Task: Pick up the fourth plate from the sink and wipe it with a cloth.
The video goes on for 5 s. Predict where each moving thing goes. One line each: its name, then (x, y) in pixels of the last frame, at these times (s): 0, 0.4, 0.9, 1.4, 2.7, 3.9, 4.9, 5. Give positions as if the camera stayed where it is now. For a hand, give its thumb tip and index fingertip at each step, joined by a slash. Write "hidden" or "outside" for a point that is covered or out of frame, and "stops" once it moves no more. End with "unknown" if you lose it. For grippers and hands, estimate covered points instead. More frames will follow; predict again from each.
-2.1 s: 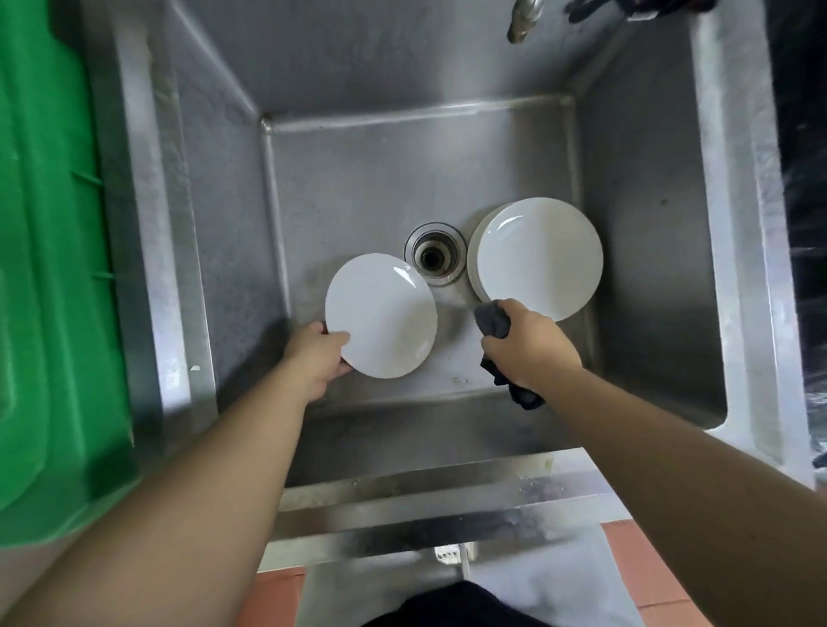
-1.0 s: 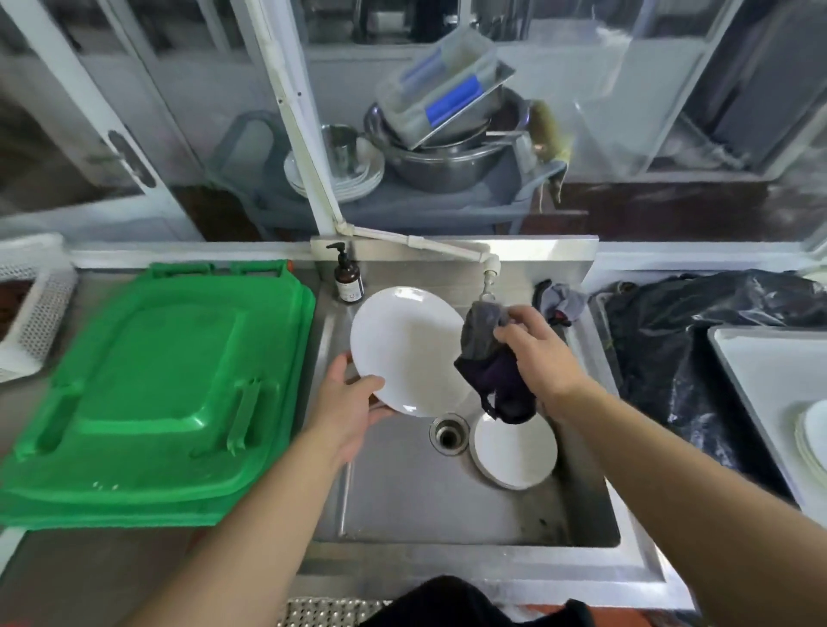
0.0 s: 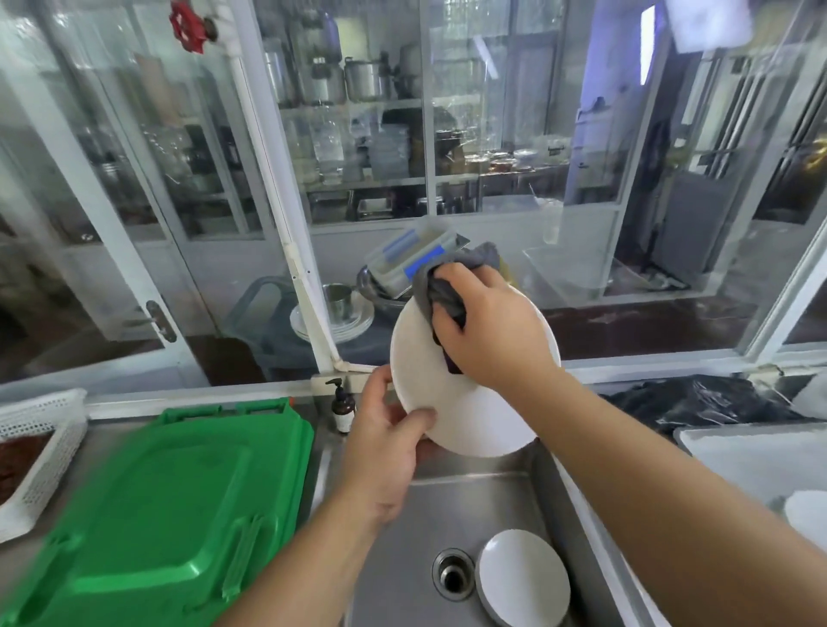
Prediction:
white plate: (474, 370) (421, 317) (467, 344) (423, 322) (442, 351) (439, 367) (439, 378) (439, 379)
gray and purple cloth: (450, 297) (467, 339) (420, 283) (496, 318) (520, 359) stops
left hand: (435, 416)/(422, 368) (392, 369)/(374, 330) (428, 396)/(416, 357) (401, 380)/(378, 344) (393, 371)/(402, 353) (384, 369)/(398, 355) (386, 394)/(396, 372) (391, 396)/(401, 378)
right hand: (439, 306)/(438, 276) (456, 350)/(458, 326) (405, 283)/(401, 253) (481, 290)/(496, 273) (505, 325)/(507, 319) (500, 330)/(506, 318) (502, 342)/(503, 317) (500, 340)/(509, 319)

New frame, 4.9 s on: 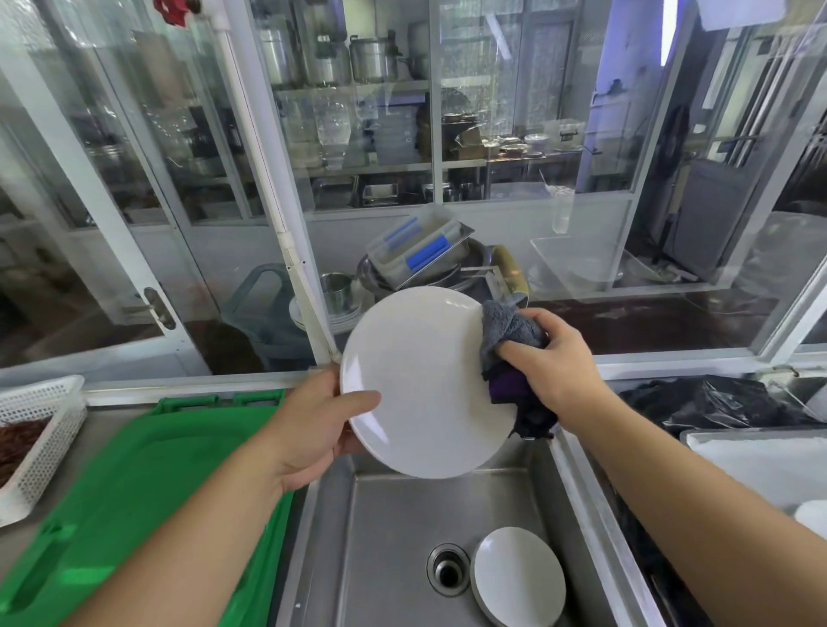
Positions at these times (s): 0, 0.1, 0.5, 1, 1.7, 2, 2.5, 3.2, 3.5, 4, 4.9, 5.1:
white plate: (430, 383) (431, 384) (413, 348) (461, 397) (448, 392) (438, 381) (443, 373) (455, 397) (464, 395) (463, 396) (432, 405) (445, 414)
gray and purple cloth: (514, 366) (513, 367) (476, 401) (438, 330) (439, 373) (472, 355) (462, 417) (507, 453) (517, 454) (523, 459) (537, 372) (477, 351)
left hand: (374, 399)/(385, 376) (379, 401)/(390, 382) (384, 384)/(387, 361) (427, 419)/(423, 374) (422, 429)/(413, 379) (408, 420)/(401, 376) (414, 426)/(432, 383) (402, 466)/(445, 404) (417, 427)/(419, 378) (400, 399)/(416, 392) (394, 420)/(401, 397) (414, 430)/(424, 410)
right hand: (499, 346)/(502, 318) (498, 344)/(508, 320) (467, 381)/(484, 361) (437, 332)/(428, 302) (435, 376)/(429, 344) (464, 340)/(471, 313) (468, 379)/(460, 377) (502, 375)/(460, 381) (523, 376)/(477, 373) (525, 381)/(483, 374) (536, 317)/(528, 318) (458, 340)/(464, 320)

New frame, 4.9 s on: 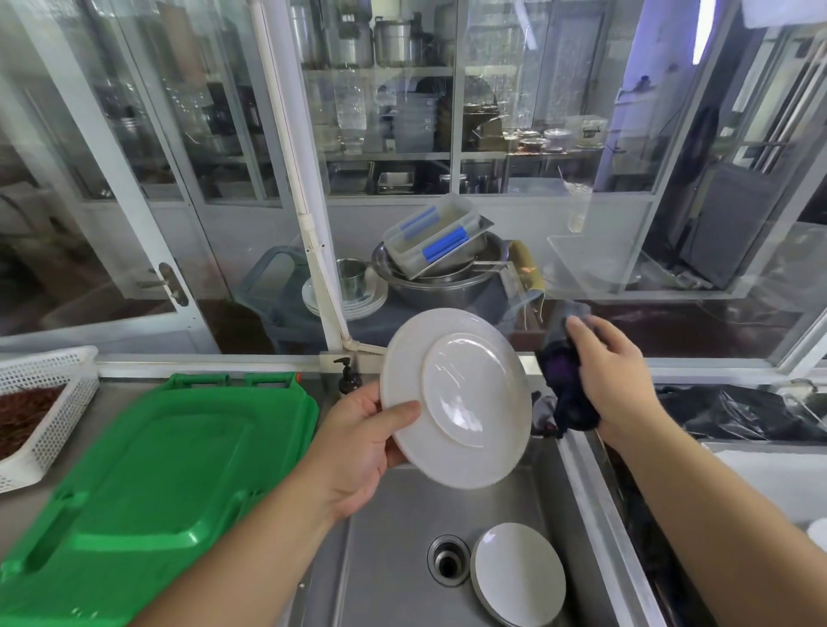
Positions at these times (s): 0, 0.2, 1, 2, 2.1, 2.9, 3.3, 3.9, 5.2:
white plate: (456, 398) (469, 408) (461, 398) (436, 358) (439, 361) (449, 360) (443, 372) (436, 352) (429, 356)
gray and purple cloth: (565, 371) (505, 346) (507, 344) (520, 402) (529, 398) (514, 408) (524, 400) (514, 387) (510, 384)
left hand: (418, 411)/(425, 388) (437, 422)/(448, 403) (431, 421)/(442, 399) (416, 405)/(403, 352) (391, 363)/(398, 336) (430, 393)/(427, 362) (407, 383)/(412, 353) (410, 383)/(415, 354) (396, 372)/(403, 346)
right hand: (567, 315)/(559, 316) (486, 333)/(492, 313) (491, 303)/(490, 298) (515, 349)/(494, 357) (515, 344)/(497, 354) (513, 352)/(497, 361) (514, 352)/(509, 352) (517, 334)/(509, 336) (520, 335)/(516, 338)

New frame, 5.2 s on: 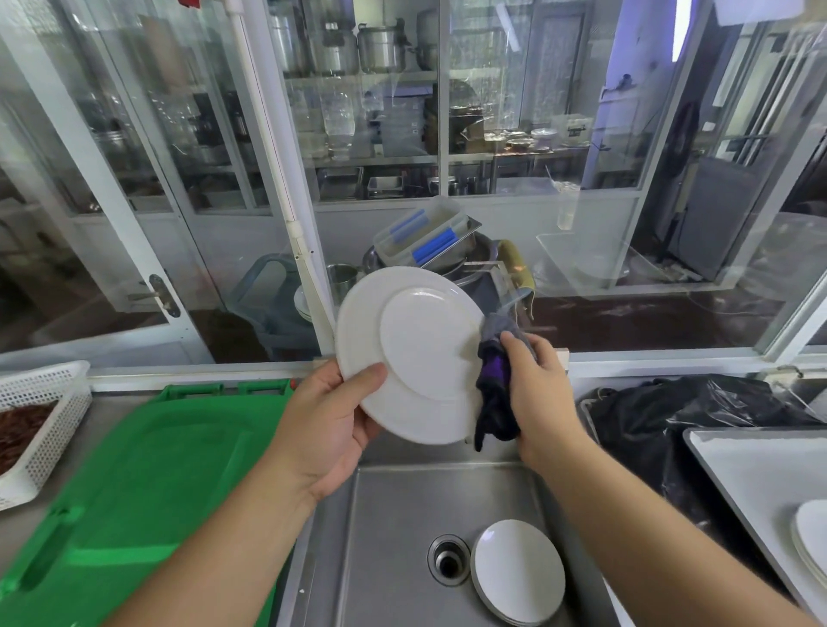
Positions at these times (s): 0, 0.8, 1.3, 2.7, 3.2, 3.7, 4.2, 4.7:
white plate: (416, 356) (421, 359) (427, 373) (422, 325) (458, 345) (456, 377) (443, 402) (454, 449)
gray and purple cloth: (496, 380) (461, 331) (436, 384) (470, 392) (508, 408) (513, 460) (504, 488) (544, 533)
left hand: (382, 372)/(390, 346) (402, 387)/(410, 361) (411, 390)/(424, 374) (412, 374)/(401, 392) (404, 410)/(446, 364) (416, 454)/(452, 405) (358, 372)/(382, 376) (383, 425)/(395, 414)
right hand: (505, 332)/(501, 335) (453, 324)/(453, 294) (427, 388)/(423, 351) (470, 348)/(470, 333) (541, 302)/(474, 340) (517, 369)/(470, 378) (505, 395)/(466, 404) (513, 443)/(512, 444)

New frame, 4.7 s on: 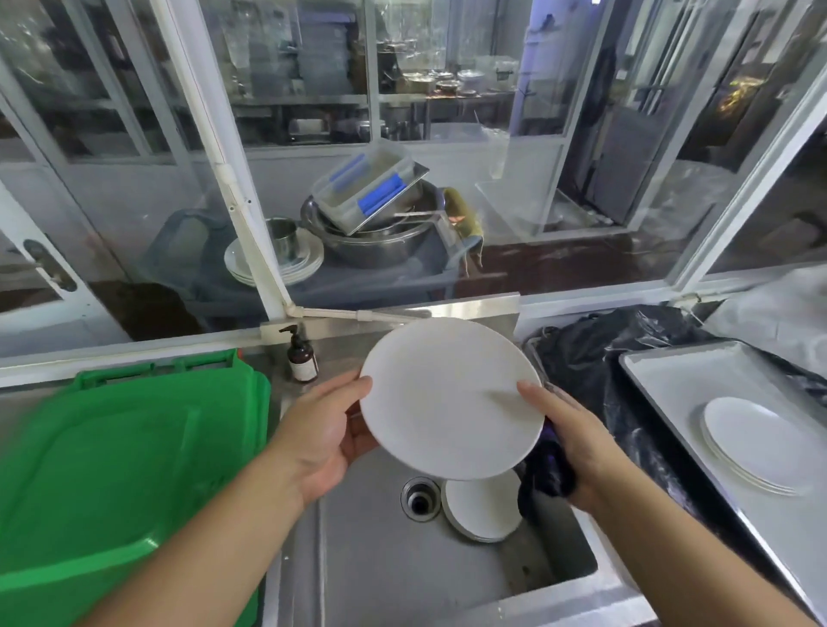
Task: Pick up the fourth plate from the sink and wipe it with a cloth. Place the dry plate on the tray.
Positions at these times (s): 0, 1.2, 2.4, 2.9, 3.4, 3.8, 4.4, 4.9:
white plate: (451, 398) outside outside (787, 443) (762, 441) (758, 443) (766, 440) (769, 442)
gray and purple cloth: (547, 463) outside outside outside outside (822, 436) outside outside
left hand: (373, 384)/(383, 371) outside (823, 434)/(822, 424) (749, 442)/(749, 433) (721, 434)/(723, 435) (715, 436)/(714, 437) (731, 439)/(723, 444) (771, 483)/(748, 486)
right hand: (515, 384)/(503, 386) outside outside outside (815, 433)/(810, 416) (812, 435)/(809, 420) outside outside

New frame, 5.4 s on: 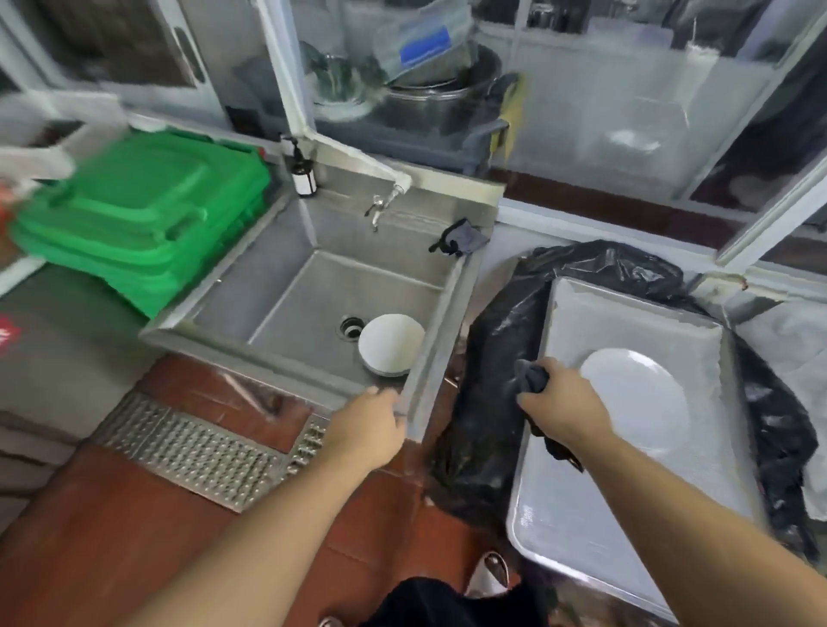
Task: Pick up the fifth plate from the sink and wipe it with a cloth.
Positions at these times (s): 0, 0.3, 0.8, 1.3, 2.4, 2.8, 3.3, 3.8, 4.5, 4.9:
gray and purple cloth: (536, 398) (380, 398) (292, 372) (318, 293) (372, 340) (387, 363) (386, 371) (385, 374) (379, 366) (358, 339)
white plate: (392, 343) (392, 343) (392, 343) (392, 343) (392, 343) (392, 343) (392, 343) (390, 334) (363, 319) (319, 283)
left hand: (399, 413)/(397, 398) (261, 439)/(262, 424) (186, 411)/(185, 405) (223, 310)/(221, 306) (312, 312)/(313, 313) (346, 331)/(345, 334) (358, 337)/(353, 340) (360, 338)/(360, 342) (345, 326)/(354, 321) (300, 293)/(307, 281)
right hand: (526, 393)/(530, 377) (364, 401)/(378, 376) (280, 369)/(285, 356) (313, 292)/(313, 278) (369, 325)/(377, 332) (384, 356)/(393, 355) (386, 361)/(393, 360) (386, 365)/(392, 363) (378, 354)/(390, 353) (357, 319)/(377, 325)

